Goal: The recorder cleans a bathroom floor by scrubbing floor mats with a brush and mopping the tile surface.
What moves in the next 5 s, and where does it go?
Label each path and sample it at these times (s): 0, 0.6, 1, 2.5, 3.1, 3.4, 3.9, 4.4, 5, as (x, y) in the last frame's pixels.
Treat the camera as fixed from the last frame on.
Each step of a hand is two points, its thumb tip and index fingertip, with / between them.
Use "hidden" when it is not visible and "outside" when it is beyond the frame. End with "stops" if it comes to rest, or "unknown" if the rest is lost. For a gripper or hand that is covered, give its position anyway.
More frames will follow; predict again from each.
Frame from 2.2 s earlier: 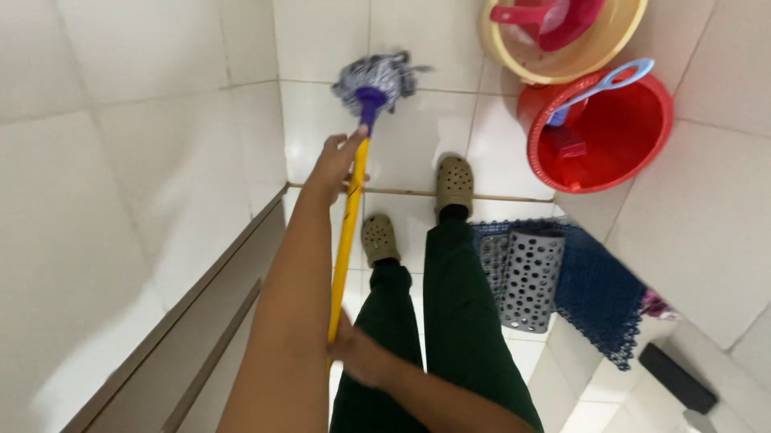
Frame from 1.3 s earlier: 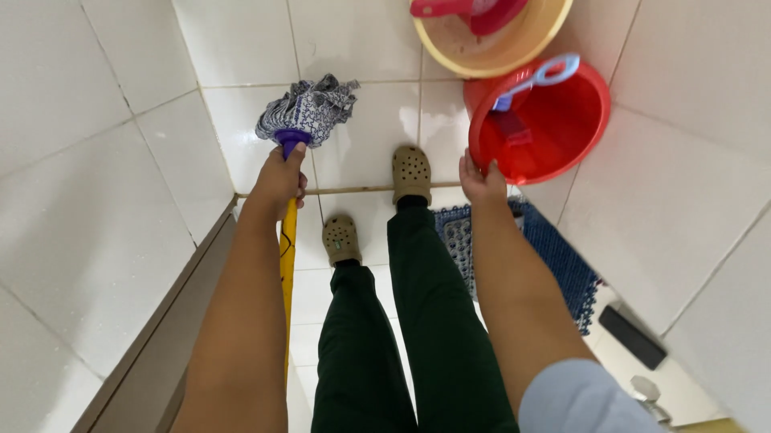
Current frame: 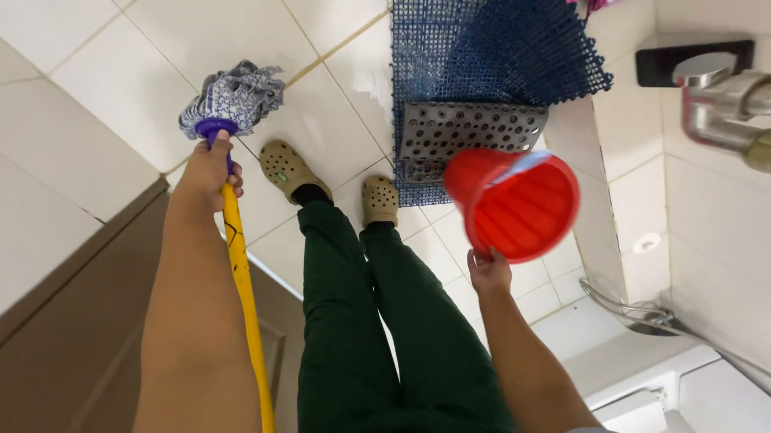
mop with yellow handle and blue-white head: (218, 136) (190, 133) (176, 119) (131, 71) (137, 27) (157, 37) (187, 50) (179, 46) (158, 14)
red bucket with blue brush: (512, 202) (550, 217) (535, 223) (391, 114) stops
left hand: (224, 132)/(230, 147) (196, 131)/(204, 141) (184, 117)/(194, 127) (123, 58)/(140, 79) (134, 20)/(157, 39) (158, 29)/(172, 45) (191, 48)/(205, 62) (182, 41)/(196, 57) (158, 8)/(173, 25)
right hand: (492, 248)/(490, 242) (526, 233)/(525, 226) (540, 232)/(530, 231) outside outside outside (461, 46)/(472, 27) (367, 16)/(352, 30) (382, 66)/(386, 75)

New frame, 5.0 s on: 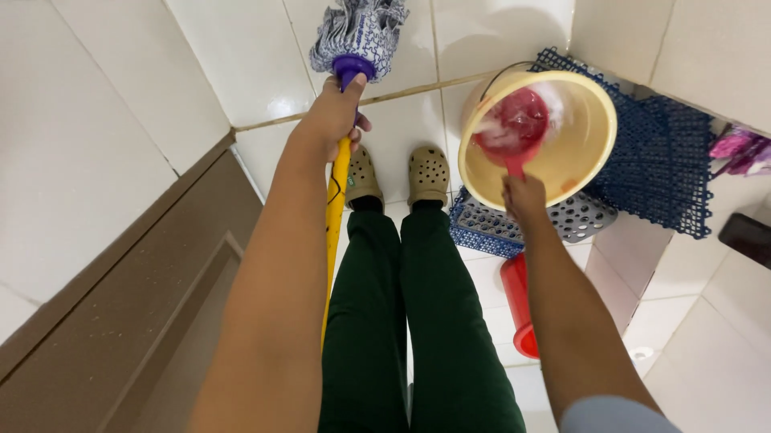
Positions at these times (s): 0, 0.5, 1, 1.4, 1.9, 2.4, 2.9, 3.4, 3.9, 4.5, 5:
mop with yellow handle and blue-white head: (352, 75) (358, 76) (345, 39) (338, 40) (334, 41) (340, 56) (362, 63) (352, 65) (330, 93) (342, 158) (317, 183)
pink water dipper: (513, 127) (489, 134) (436, 75) (496, 74) (514, 185) (498, 150) (504, 135) (512, 96) (489, 163) (481, 130) (481, 130)
left hand: (361, 77)/(355, 84) (374, 84)/(342, 73) (362, 48)/(334, 40) (349, 42)/(328, 39) (342, 38)/(332, 44) (353, 63)/(340, 63) (375, 68)/(357, 66) (366, 73)/(347, 70) (341, 98)/(324, 92) (321, 129)/(307, 139) (288, 76)/(285, 74)
right hand: (504, 176)/(504, 185) (477, 218)/(476, 209) (439, 124)/(449, 94) (477, 121)/(505, 91) (490, 224)/(497, 220) (496, 184)/(491, 179) (469, 236)/(483, 204) (438, 186)/(454, 158) (476, 188)/(495, 184) (348, 91)/(350, 63) (306, 117)/(292, 96)

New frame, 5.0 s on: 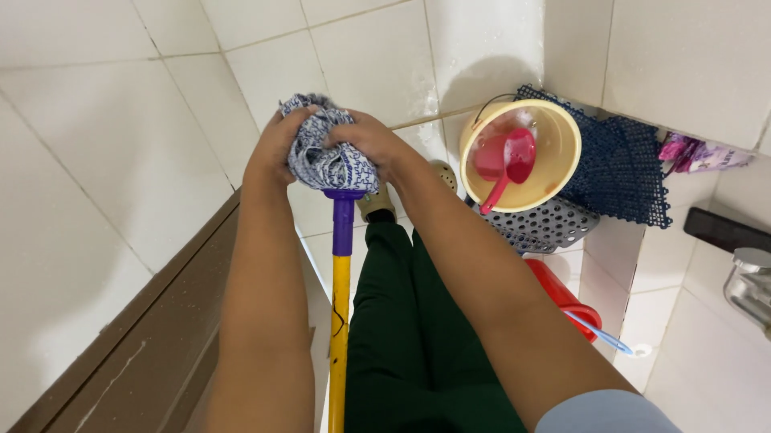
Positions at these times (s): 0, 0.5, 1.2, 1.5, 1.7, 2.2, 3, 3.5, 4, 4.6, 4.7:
mop with yellow handle and blue-white head: (343, 202) (328, 205) (332, 203) (332, 207) (333, 209) (330, 204) (333, 188) (332, 188) (326, 195) (341, 177) (340, 176)
left hand: (313, 106)/(309, 103) (302, 95)/(307, 98) (283, 93)/(289, 79) (284, 100)/(296, 91) (281, 96)/(294, 94) (270, 67)/(319, 70) (289, 40)/(295, 44) (298, 39)/(328, 41) (279, 47)/(284, 49) (331, 68)/(322, 28) (336, 72)/(334, 37)
right hand: (331, 142)/(318, 123) (292, 116)/(337, 75) (288, 110)/(312, 103) (287, 104)/(316, 89) (292, 99)/(314, 78) (307, 92)/(329, 80) (307, 125)/(300, 122) (314, 123)/(303, 128) (306, 121)/(294, 125) (346, 16)/(299, 54) (345, 17)/(299, 57)

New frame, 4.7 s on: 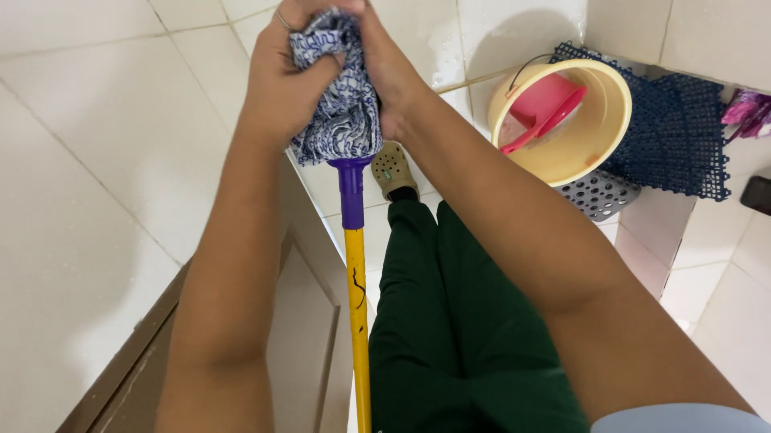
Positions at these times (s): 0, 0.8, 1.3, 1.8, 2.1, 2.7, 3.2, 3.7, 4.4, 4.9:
mop with yellow handle and blue-white head: (351, 174) (350, 188) (354, 190) (341, 192) (350, 178) (362, 182) (351, 183) (349, 186) (357, 184) (343, 189)
left hand: (340, 55)/(335, 14) (327, 3)/(324, 36) (333, 11)/(318, 48) (278, 2)/(303, 29) (323, 48)/(273, 39) (369, 73)/(343, 76) (369, 61)/(306, 26) (370, 48)/(351, 28) unknown
right hand: outside/(297, 40) (360, 26)/(340, 55) (371, 34)/(341, 52) (360, 126)/(310, 130) (340, 124)/(330, 105) (352, 111)/(351, 86) (349, 120)/(359, 95) (403, 39)/(358, 53) (399, 31)/(375, 50) (384, 28)/(363, 37)

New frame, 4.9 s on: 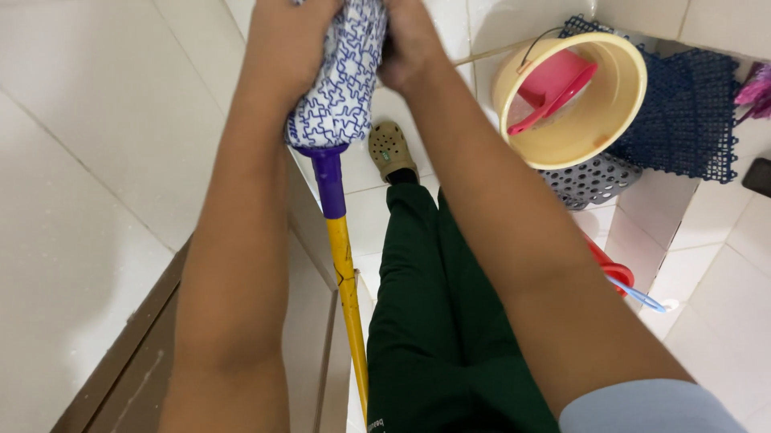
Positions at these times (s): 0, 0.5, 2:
mop with yellow handle and blue-white head: (325, 162) (324, 166) (344, 121)
left hand: outside outside/(333, 0) (326, 224)/(306, 199)
right hand: outside outside (339, 154)/(336, 190)

